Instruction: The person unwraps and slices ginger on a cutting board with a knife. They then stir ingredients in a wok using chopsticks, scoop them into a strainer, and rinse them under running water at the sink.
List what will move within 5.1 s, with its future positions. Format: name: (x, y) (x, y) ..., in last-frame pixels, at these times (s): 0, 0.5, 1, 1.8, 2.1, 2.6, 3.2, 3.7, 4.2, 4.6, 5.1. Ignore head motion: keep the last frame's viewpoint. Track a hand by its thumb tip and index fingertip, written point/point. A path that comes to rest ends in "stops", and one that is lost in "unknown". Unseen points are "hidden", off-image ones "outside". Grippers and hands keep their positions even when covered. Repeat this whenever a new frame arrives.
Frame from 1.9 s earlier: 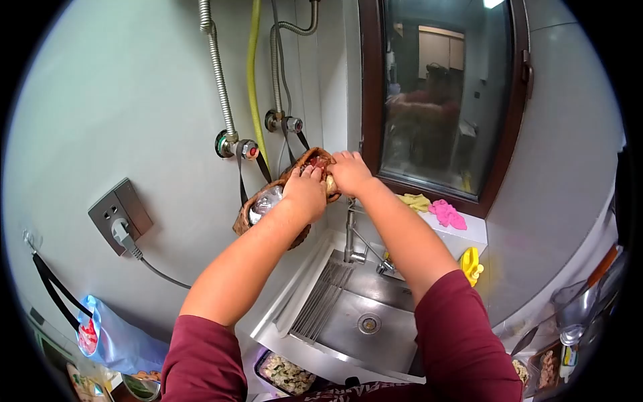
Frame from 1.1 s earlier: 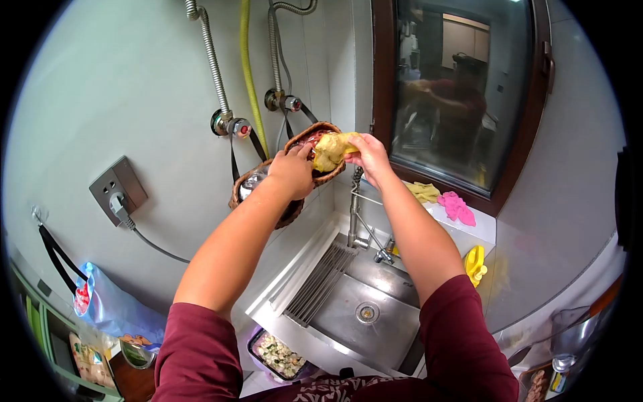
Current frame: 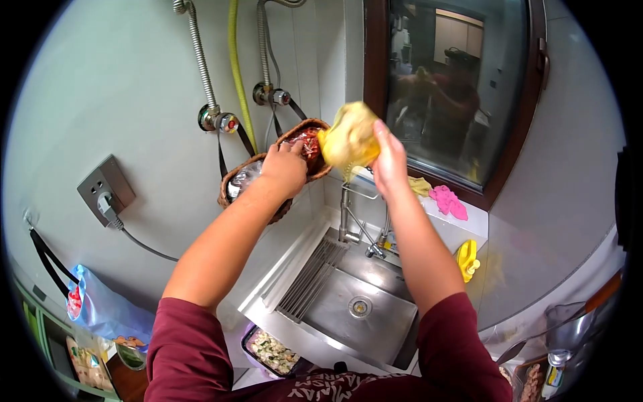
ginger in yellow mesh bag: (351, 136) (359, 248) (348, 265) (351, 273) (358, 275) (352, 285) (365, 282) (372, 289) (391, 277) (380, 283) (375, 285)
left hand: (296, 174)/(295, 167) (351, 253)/(345, 241) (337, 270)/(338, 264) (348, 284)/(342, 270) (341, 277)/(338, 269) (336, 266)/(331, 261) (349, 279)/(353, 282) (363, 282)/(369, 282) (364, 290)/(358, 267) (382, 296)/(376, 285) (349, 271)/(367, 270)
right hand: (379, 123)/(365, 123) (379, 241)/(370, 239) (377, 277)/(377, 262) (358, 284)/(362, 263) (359, 288)/(364, 267) (350, 293)/(360, 272) (366, 284)/(376, 270) (377, 290)/(385, 272) (389, 294)/(411, 268) (381, 286)/(382, 273) (389, 281)/(379, 271)

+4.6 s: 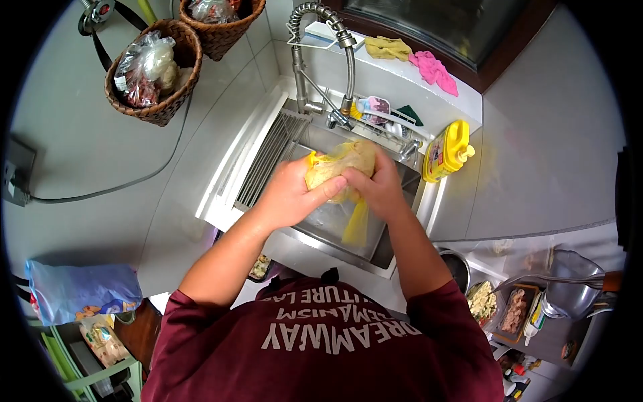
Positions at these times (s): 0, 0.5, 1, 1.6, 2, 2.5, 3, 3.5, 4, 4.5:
ginger in yellow mesh bag: (340, 167) (332, 171) (329, 164) (329, 176) (334, 182) (303, 157) (288, 108) (287, 117) (284, 127) (200, 259)
knob of unpeeled ginger: hidden hidden hidden (328, 156) (334, 156) (370, 129) (367, 106) (359, 125) (331, 133) (245, 244)
left hand: (344, 188)/(335, 169) (290, 151)/(322, 147) (318, 177)/(313, 145) (303, 159)/(306, 149) (310, 173)/(308, 166) (297, 156)/(294, 145) (285, 120)/(269, 99) (290, 138)/(264, 111) (285, 139)/(264, 115) (200, 260)/(190, 253)
right hand: (343, 171)/(345, 151) (354, 163)/(340, 148) (339, 172)/(350, 133) (329, 164)/(329, 153) (347, 151)/(336, 150) (395, 127)/(375, 112) (393, 106)/(372, 95) (371, 114)/(346, 100) (340, 131)/(326, 119) (240, 245)/(244, 241)

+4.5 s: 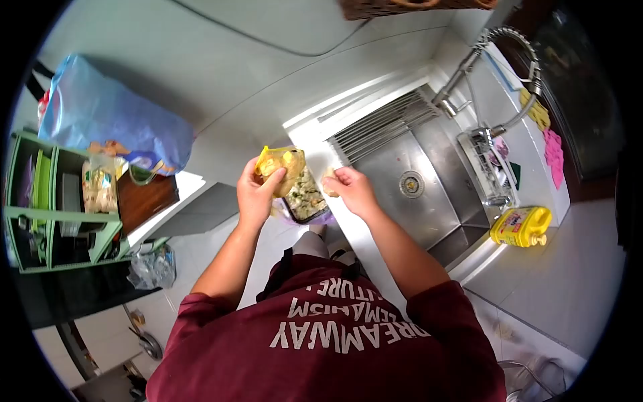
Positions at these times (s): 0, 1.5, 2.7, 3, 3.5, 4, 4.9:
ginger in yellow mesh bag: (281, 168) (252, 185) (272, 177) (271, 177) (257, 181) (232, 166) (237, 165)
left hand: (283, 169)/(273, 155) (227, 157)/(253, 168) (261, 176)/(277, 162) (265, 178)/(275, 166) (242, 162)/(256, 167) (211, 162)/(224, 164) (222, 170)/(225, 159)
right hand: (325, 181)/(329, 179) (277, 161)/(253, 157) (287, 187)/(288, 171) (284, 183)/(282, 167) (262, 189)/(262, 173) (282, 158)/(295, 144) (251, 176)/(252, 153)

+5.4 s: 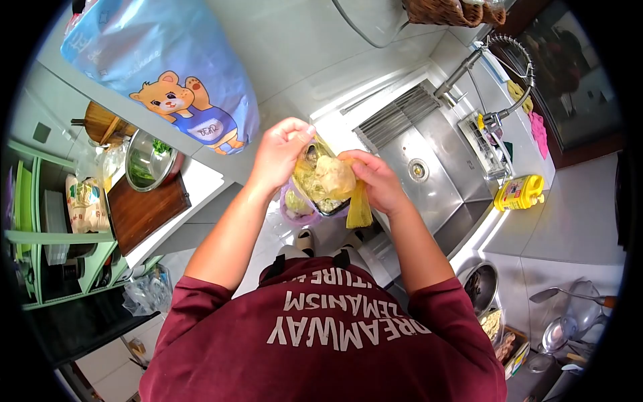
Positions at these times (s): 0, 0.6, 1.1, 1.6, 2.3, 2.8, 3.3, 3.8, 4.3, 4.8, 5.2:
ginger in yellow mesh bag: (330, 176) (350, 159) (328, 163) (338, 170) (337, 160) (347, 165) (340, 156) (337, 155) (341, 175) (343, 177) (342, 155)
left hand: (314, 127)/(313, 136) (334, 176)/(331, 167) (289, 140)/(304, 132) (326, 169)/(330, 133) (319, 141)/(314, 148) (333, 193)/(335, 190) (312, 171)/(320, 191) (306, 159)/(305, 171) (319, 148)/(324, 159) (330, 168)/(339, 171) (313, 148)/(319, 146)
right hand: (352, 163)/(337, 159) (371, 155)/(364, 139) (350, 162)/(349, 146) (361, 155)/(351, 147) (358, 152)/(355, 153) (366, 150)/(367, 149) (358, 139)/(358, 138) (356, 138)/(354, 139) (360, 157)/(352, 156) (366, 160)/(355, 156) (365, 155)/(360, 143)

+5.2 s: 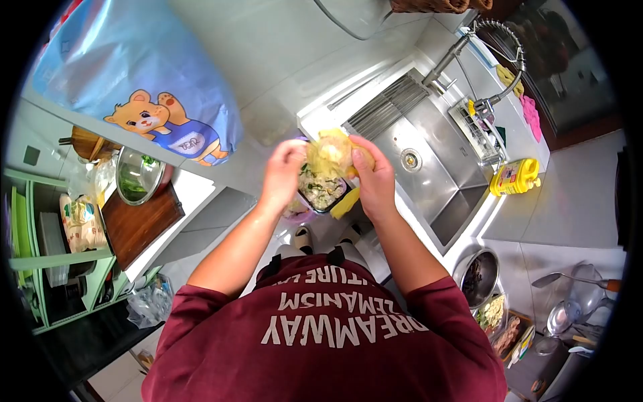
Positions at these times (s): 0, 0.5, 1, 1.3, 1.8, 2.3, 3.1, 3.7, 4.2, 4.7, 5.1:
ginger in yellow mesh bag: (332, 154) (319, 173) (290, 196) (256, 239) (161, 247) (91, 232) (63, 151) (62, 173) (89, 228) (114, 235) (121, 235)
black cleaver: hidden hidden hidden hidden hidden (48, 145) (73, 108) (44, 122) (29, 182) (73, 227) (82, 228)
left hand: (301, 149)/(307, 145) (295, 154)/(308, 147) (263, 189)/(271, 193) (248, 243)/(253, 233) (149, 246)/(161, 240) (87, 237)/(93, 230) (58, 153)/(64, 149) (59, 178)/(63, 172) (87, 229)/(90, 225) (112, 237)/(118, 245) (116, 225)/(115, 223)
right hand: (354, 153)/(349, 140) (336, 164)/(326, 166) (305, 182)/(299, 181) (242, 232)/(245, 226) (138, 226)/(146, 225) (83, 208)/(92, 208) (79, 108)/(82, 98) (40, 105)/(42, 94) unknown

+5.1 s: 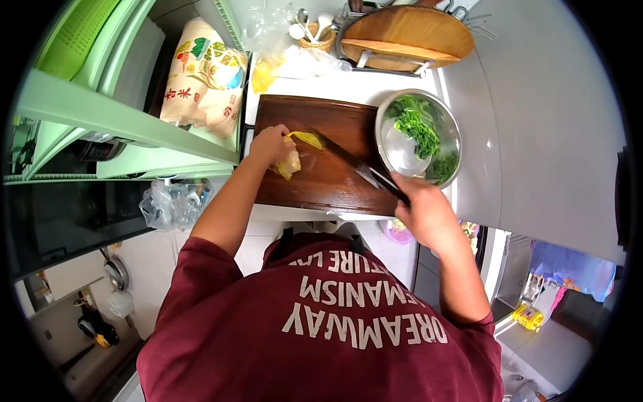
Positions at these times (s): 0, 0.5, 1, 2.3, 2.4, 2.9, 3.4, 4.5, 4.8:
ginger in yellow mesh bag: (287, 160) (299, 160) (302, 161) (306, 160) (306, 159) (307, 159) (305, 161) (297, 164) (299, 171)
black cleaver: (354, 164) (351, 183) (347, 176) (312, 168) (314, 170) (316, 164) (317, 164) (350, 141) (349, 142)
left hand: (291, 145)/(283, 135) (289, 137)/(280, 138) (296, 172)/(303, 148) (299, 166)/(303, 160) (298, 166)/(303, 161) (297, 165)/(304, 160) (296, 165)/(306, 160) (295, 175)/(296, 159) (297, 180)/(290, 160)
right hand: (403, 205)/(397, 175) (370, 222)/(372, 205) (368, 220)/(369, 203) (343, 204)/(340, 187) (346, 209)/(344, 191) (354, 209)/(351, 191) (350, 204)/(348, 193) (352, 179)/(362, 163) (318, 190)/(327, 164)

